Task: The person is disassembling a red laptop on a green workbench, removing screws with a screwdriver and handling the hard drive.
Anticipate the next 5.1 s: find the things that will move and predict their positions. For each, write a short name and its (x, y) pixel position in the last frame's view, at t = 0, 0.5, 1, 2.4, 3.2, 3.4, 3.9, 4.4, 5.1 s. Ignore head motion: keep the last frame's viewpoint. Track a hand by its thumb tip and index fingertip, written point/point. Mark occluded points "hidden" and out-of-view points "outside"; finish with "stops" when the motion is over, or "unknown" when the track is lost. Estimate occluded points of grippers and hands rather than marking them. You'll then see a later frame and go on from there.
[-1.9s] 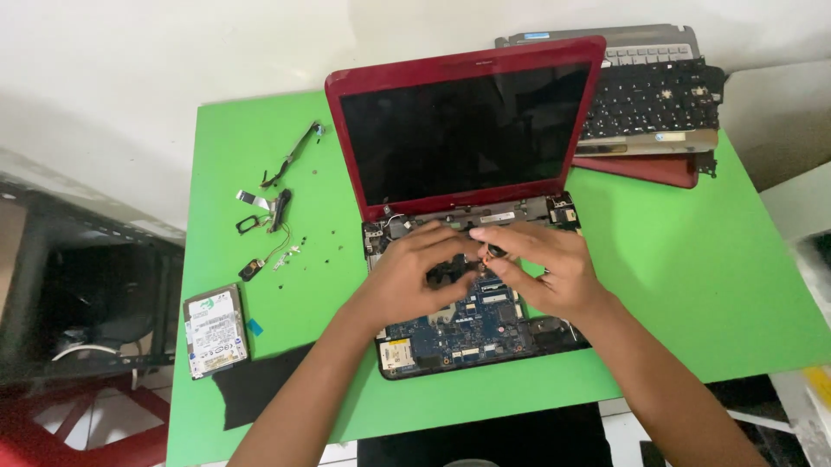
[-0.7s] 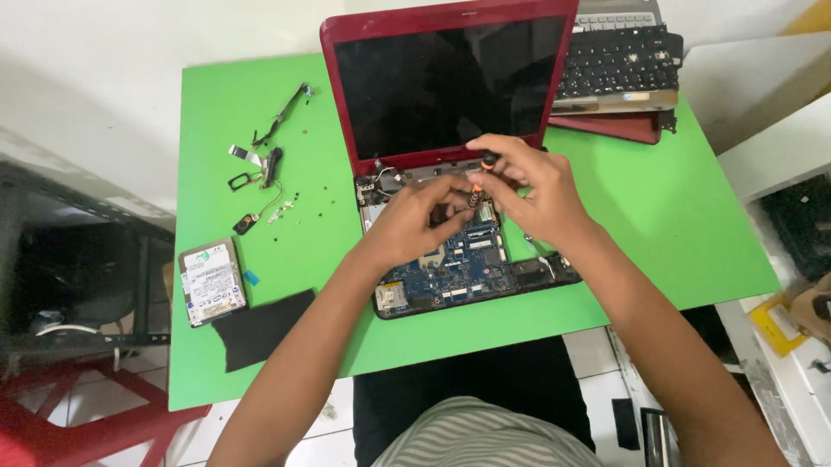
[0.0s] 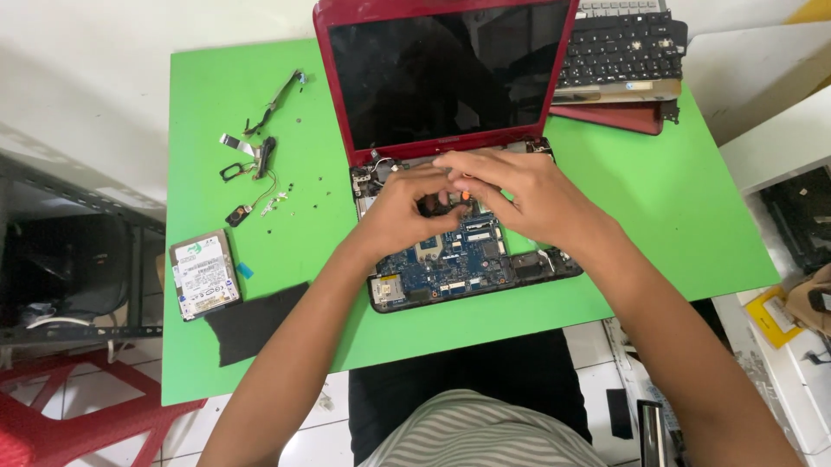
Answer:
orange and black screwdriver: (465, 193) (477, 198) (479, 196) (485, 190) (476, 195) (474, 198) (472, 195) (474, 195) (479, 192)
left hand: (464, 211)/(469, 196) (471, 209)/(483, 192) (472, 208)/(484, 191) (457, 226)/(462, 206) stops
right hand: (461, 181)/(438, 157) (482, 189)/(467, 171) (482, 187)/(468, 167) (482, 193)/(482, 169) (482, 188)/(466, 153) (479, 185)/(470, 163) (478, 187)/(456, 160) (473, 187)/(462, 163) (482, 181)/(473, 153)

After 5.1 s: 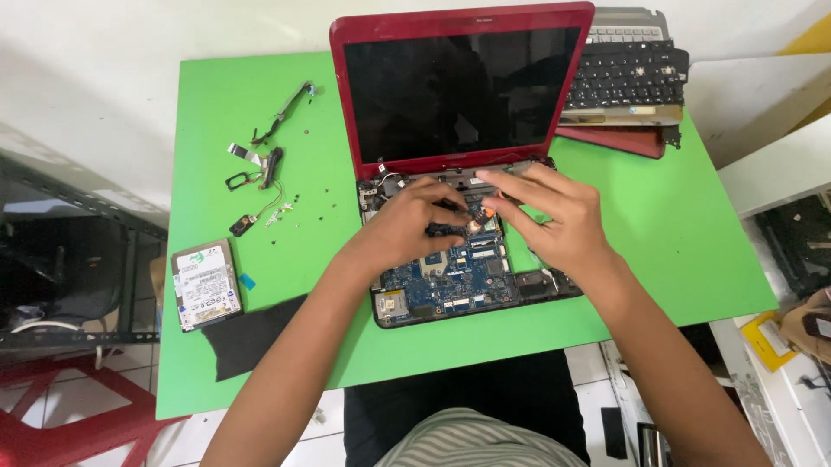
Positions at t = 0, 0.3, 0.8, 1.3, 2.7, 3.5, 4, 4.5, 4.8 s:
orange and black screwdriver: (488, 211) (482, 211) (484, 206) (478, 207) (480, 209) (481, 209) (480, 202) (482, 205) (534, 177)
right hand: (492, 201)/(484, 173) (486, 206)/(472, 179) (489, 201)/(466, 169) (487, 199)/(470, 164) (486, 206)/(489, 196) (486, 206)/(492, 196) (485, 209)/(488, 200) (484, 213)/(486, 200) (545, 163)/(576, 128)

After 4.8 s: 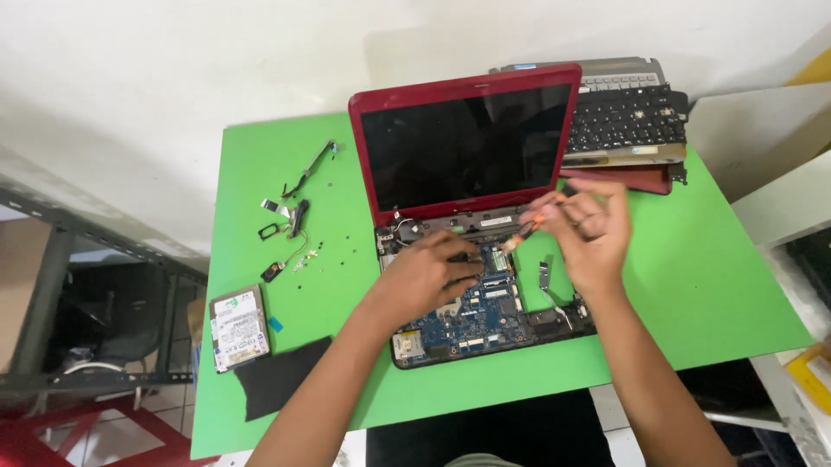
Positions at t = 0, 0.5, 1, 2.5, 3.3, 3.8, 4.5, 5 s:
orange and black screwdriver: (535, 222) (554, 216) (548, 220) (531, 226) (517, 173) (496, 190) stops
tiny black screw: hidden hidden hidden hidden (419, 186) (440, 203) stops
left hand: (474, 285)/(478, 273) (484, 296)/(473, 292) (434, 273)/(434, 248) (350, 251)/(350, 248) (404, 194)/(417, 185) (442, 209)/(439, 200) (430, 210)/(431, 198) (432, 207)/(430, 198)
right hand: (544, 209)/(571, 176) (565, 200)/(591, 182) (561, 200)/(585, 171) (548, 203)/(556, 191) (545, 151)/(555, 140) (531, 177)/(535, 167) (530, 180)/(539, 174) (537, 179)/(544, 170)

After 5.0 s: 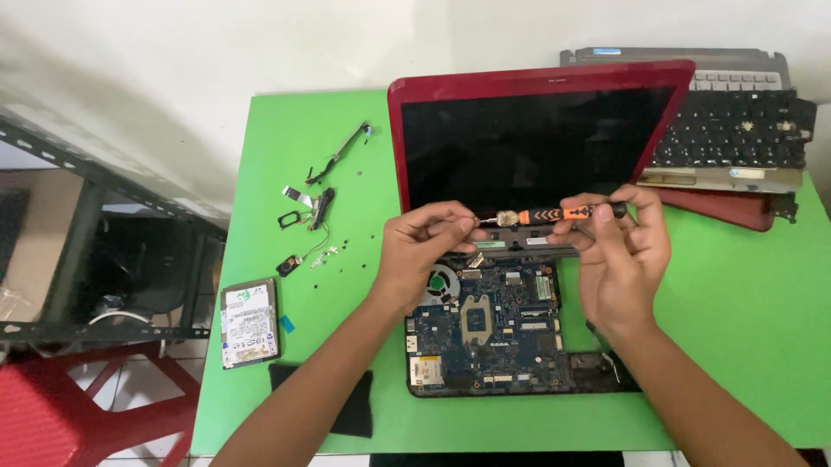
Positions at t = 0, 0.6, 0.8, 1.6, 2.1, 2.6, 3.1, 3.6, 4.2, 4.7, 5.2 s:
orange and black screwdriver: (554, 215) (552, 218) (555, 221) (583, 222) (566, 234) (559, 235) (559, 234) (571, 234) (575, 232) (578, 228) (566, 241)
tiny black screw: (478, 222) (477, 222) (480, 227) (519, 256) (526, 267) (522, 266) (521, 268) (518, 265) (513, 266) stops
left hand: (471, 225)/(471, 213) (473, 228)/(474, 218) (477, 233)/(477, 222) (500, 264)/(490, 246) (506, 290)/(504, 285) (507, 288)/(505, 287) (506, 281)/(503, 281) (509, 265)/(513, 261) (510, 268)/(514, 260) (509, 270)/(508, 265) (503, 269)/(502, 269)
right hand: (606, 208)/(617, 196) (605, 212)/(618, 201) (606, 214)/(622, 203) (626, 194)/(635, 178) (588, 209)/(596, 186) (578, 213)/(582, 191) (582, 213)/(585, 191) (611, 208)/(616, 185) (617, 207)/(622, 187) (627, 206)/(631, 184) (603, 225)/(612, 202)

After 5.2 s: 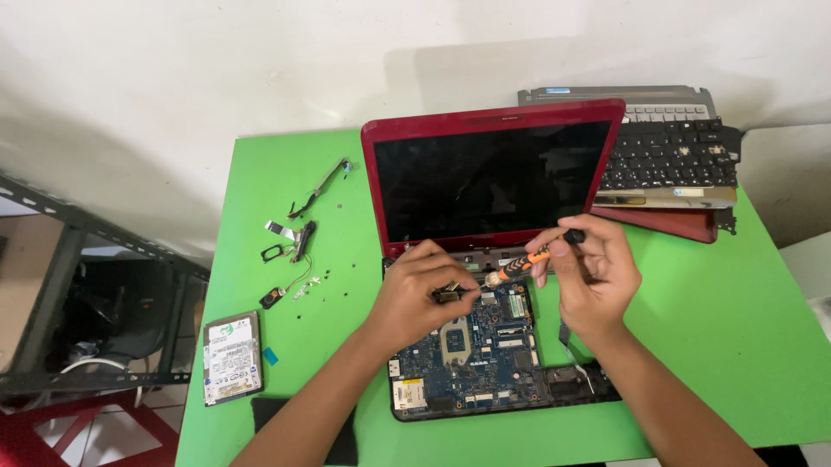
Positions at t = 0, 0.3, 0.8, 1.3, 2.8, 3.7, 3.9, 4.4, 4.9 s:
orange and black screwdriver: (530, 259) (516, 276) (506, 278) (510, 272) (513, 262) (489, 284) (490, 287) (508, 274) (508, 274)
left hand: (475, 289)/(474, 289) (472, 288)/(471, 288) (471, 287)/(470, 288) (473, 290)/(470, 290) (480, 303)/(478, 302) stops
right hand: (561, 243)/(567, 222) (541, 269)/(552, 247) (528, 276)/(521, 257) (531, 268)/(520, 245) (526, 252)/(509, 226) (488, 284)/(472, 271) (485, 289)/(475, 273) (512, 268)/(500, 252) (514, 262)/(492, 244)

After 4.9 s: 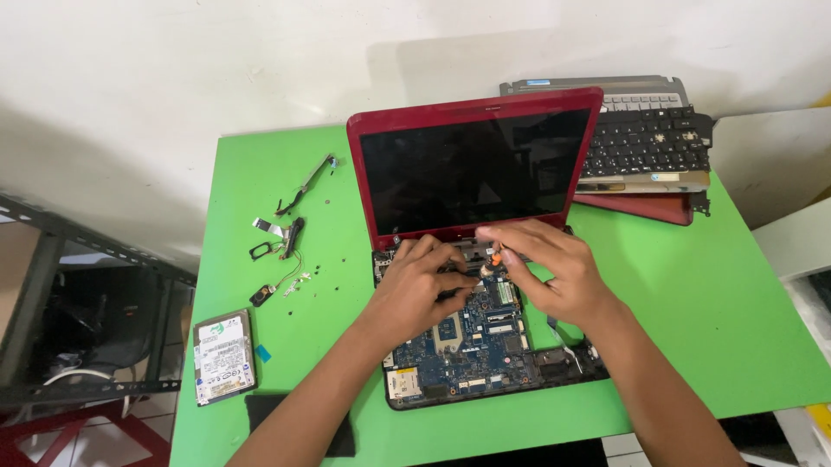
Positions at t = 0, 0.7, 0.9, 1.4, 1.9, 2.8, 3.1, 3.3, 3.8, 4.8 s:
right hand: (500, 247)/(479, 229) (499, 241)/(489, 220) (491, 251)/(485, 223) (497, 244)/(499, 223) (490, 247)/(489, 216) (510, 236)/(511, 210) (502, 238)/(490, 218) (500, 241)/(494, 219) (502, 239)/(486, 214) (487, 244)/(485, 215)

